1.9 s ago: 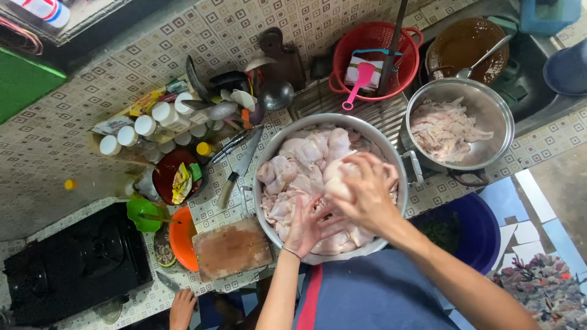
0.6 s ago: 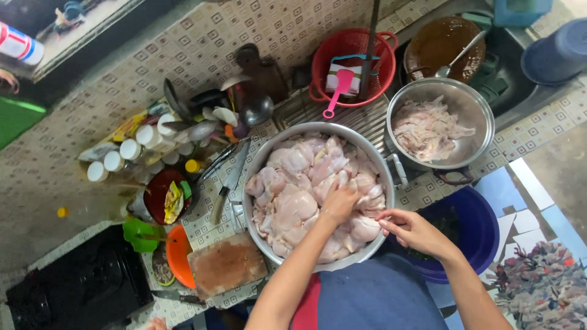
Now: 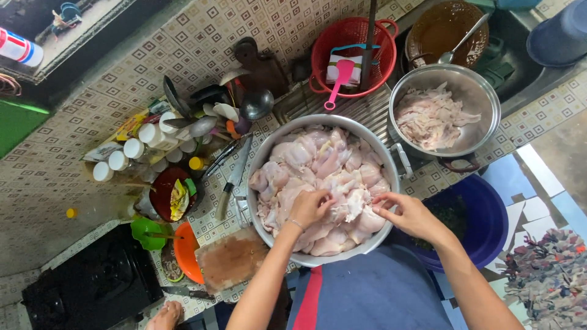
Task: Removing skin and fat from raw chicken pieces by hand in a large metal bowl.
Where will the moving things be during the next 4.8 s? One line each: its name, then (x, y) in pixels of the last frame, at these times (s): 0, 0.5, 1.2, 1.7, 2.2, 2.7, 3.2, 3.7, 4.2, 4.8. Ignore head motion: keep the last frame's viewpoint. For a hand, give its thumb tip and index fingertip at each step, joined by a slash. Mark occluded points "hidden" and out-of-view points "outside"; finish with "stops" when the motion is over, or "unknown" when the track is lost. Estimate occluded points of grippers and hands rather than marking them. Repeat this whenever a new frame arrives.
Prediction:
raw chicken piece with white skin: (352, 204) (359, 205) (359, 205) (341, 193) (310, 192) (308, 213) (326, 215) (342, 219) (325, 254) (314, 280)
white strip of chicken skin: hidden hidden hidden hidden hidden hidden hidden hidden (311, 253) (288, 278)
left hand: (336, 203)/(333, 201) (347, 201)/(345, 192) (354, 171)/(352, 174) (332, 190)/(336, 190) (297, 172)/(301, 186) (291, 209)/(293, 198) (311, 208)/(311, 208) (329, 216)/(323, 233) (295, 244)/(296, 278) (268, 266)/(271, 308)
right hand: (376, 211)/(372, 202) (374, 223)/(367, 215) (391, 226)/(384, 219) (360, 209)/(361, 185) (311, 210)/(313, 177) (308, 209)/(319, 210) (337, 229)/(335, 213) (352, 216)/(346, 207) (343, 242)/(334, 240) (343, 261)/(345, 260)

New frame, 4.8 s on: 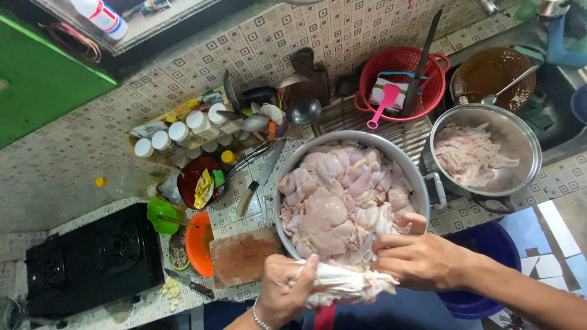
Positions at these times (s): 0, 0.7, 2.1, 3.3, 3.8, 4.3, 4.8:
raw chicken piece with white skin: (353, 282) (353, 276) (390, 174) (362, 216) stops
white strip of chicken skin: (321, 278) (308, 272) (268, 232) (533, 143) (487, 153) hidden hidden
left hand: (317, 259)/(312, 301) (294, 254)/(274, 290) (279, 235)/(267, 244) (545, 116)/(550, 121) (365, 151)/(361, 139) (322, 196)/(324, 191) (320, 218)/(319, 205)
right hand: (385, 269)/(385, 269) (386, 273)/(388, 267) (400, 192)/(395, 177) (449, 258)/(439, 245) (451, 246)/(439, 233) (397, 211)/(396, 201) (333, 161)/(336, 159)

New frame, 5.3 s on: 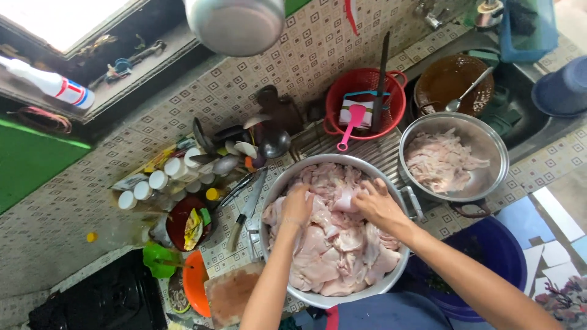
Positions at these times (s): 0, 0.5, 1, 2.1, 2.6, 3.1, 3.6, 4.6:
large raw chicken piece with loose skin: hidden hidden (319, 197) (322, 232) (315, 231) (326, 239) (329, 257) (336, 234)
left hand: (313, 195)/(313, 191) (333, 191)/(322, 171) (332, 199)/(319, 184) (333, 267)/(333, 266) (319, 246)/(319, 240) (319, 241)/(325, 236) (325, 274)/(322, 276) (338, 253)/(330, 217)
right hand: (361, 206)/(355, 202) (360, 275)/(355, 266) (372, 265)/(360, 255) (360, 254)/(354, 244) (333, 243)/(328, 237) (334, 241)/(339, 240) (329, 261)/(307, 242) (349, 227)/(364, 224)

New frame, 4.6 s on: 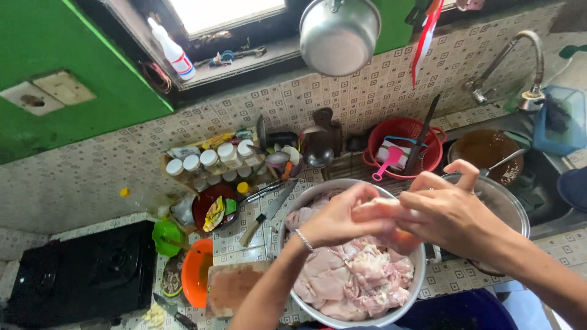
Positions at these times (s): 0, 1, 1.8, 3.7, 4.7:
large raw chicken piece with loose skin: (385, 218) (365, 275) (406, 256) (489, 235) (370, 253)
wide flap of chicken skin: hidden (331, 262) (292, 244) (283, 229) (470, 189)
left hand: (389, 229)/(382, 205) (329, 274)/(307, 290) (276, 224)/(291, 239) (291, 229)/(277, 240) (452, 204)/(471, 178)
right hand: (398, 216)/(412, 216) (381, 277)/(399, 280) (431, 255)/(430, 249) (503, 248)/(485, 227) (355, 260)/(363, 261)

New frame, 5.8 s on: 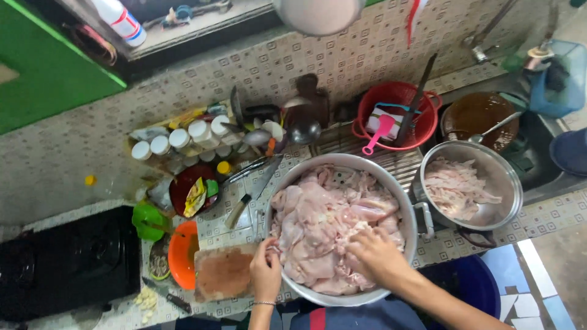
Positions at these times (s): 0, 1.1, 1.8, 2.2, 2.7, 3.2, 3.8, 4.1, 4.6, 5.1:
left hand: (275, 252)/(279, 238) (332, 173)/(333, 180) (304, 201)/(309, 201) (357, 206)/(356, 190) (346, 194)/(345, 196) (368, 192)/(359, 190) (343, 174)/(343, 178) (341, 209)/(344, 198) (349, 203)/(344, 206) (313, 217)/(316, 210)
right hand: (348, 262)/(348, 247) (391, 307)/(384, 281) (379, 247)/(375, 238) (385, 315)/(375, 298) (431, 303)/(422, 286) (421, 288)/(413, 270) (418, 287)/(410, 267) (409, 298)/(395, 282) (426, 288)/(413, 269) (397, 278)/(386, 260)

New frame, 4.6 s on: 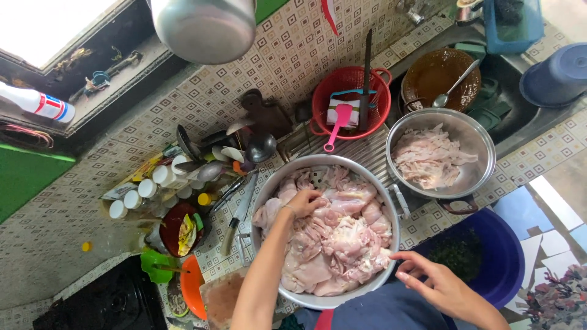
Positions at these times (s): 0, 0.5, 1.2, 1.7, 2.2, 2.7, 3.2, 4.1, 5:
raw chicken piece with smooth pale skin: (271, 215) (271, 215) (296, 233) (295, 236) (291, 264) (295, 309) (332, 264) (454, 221) (368, 240)
pale strip of chicken skin: hidden hidden hidden hidden hidden (273, 327) (264, 316) (211, 260) hidden
left hand: (325, 202)/(320, 206) (280, 233)/(282, 225) (304, 240)/(289, 235) (276, 239)/(281, 237) (302, 308)/(289, 301) outside outside (218, 270)/(207, 280) (368, 184)/(371, 169)
right hand: (402, 275)/(389, 258) (366, 276)/(355, 259) (317, 266)/(311, 253) (316, 245)/(309, 236) (286, 293)/(262, 266) (286, 325)/(310, 312) (343, 260)/(338, 256) (474, 237)/(469, 234) (383, 255)/(383, 262)

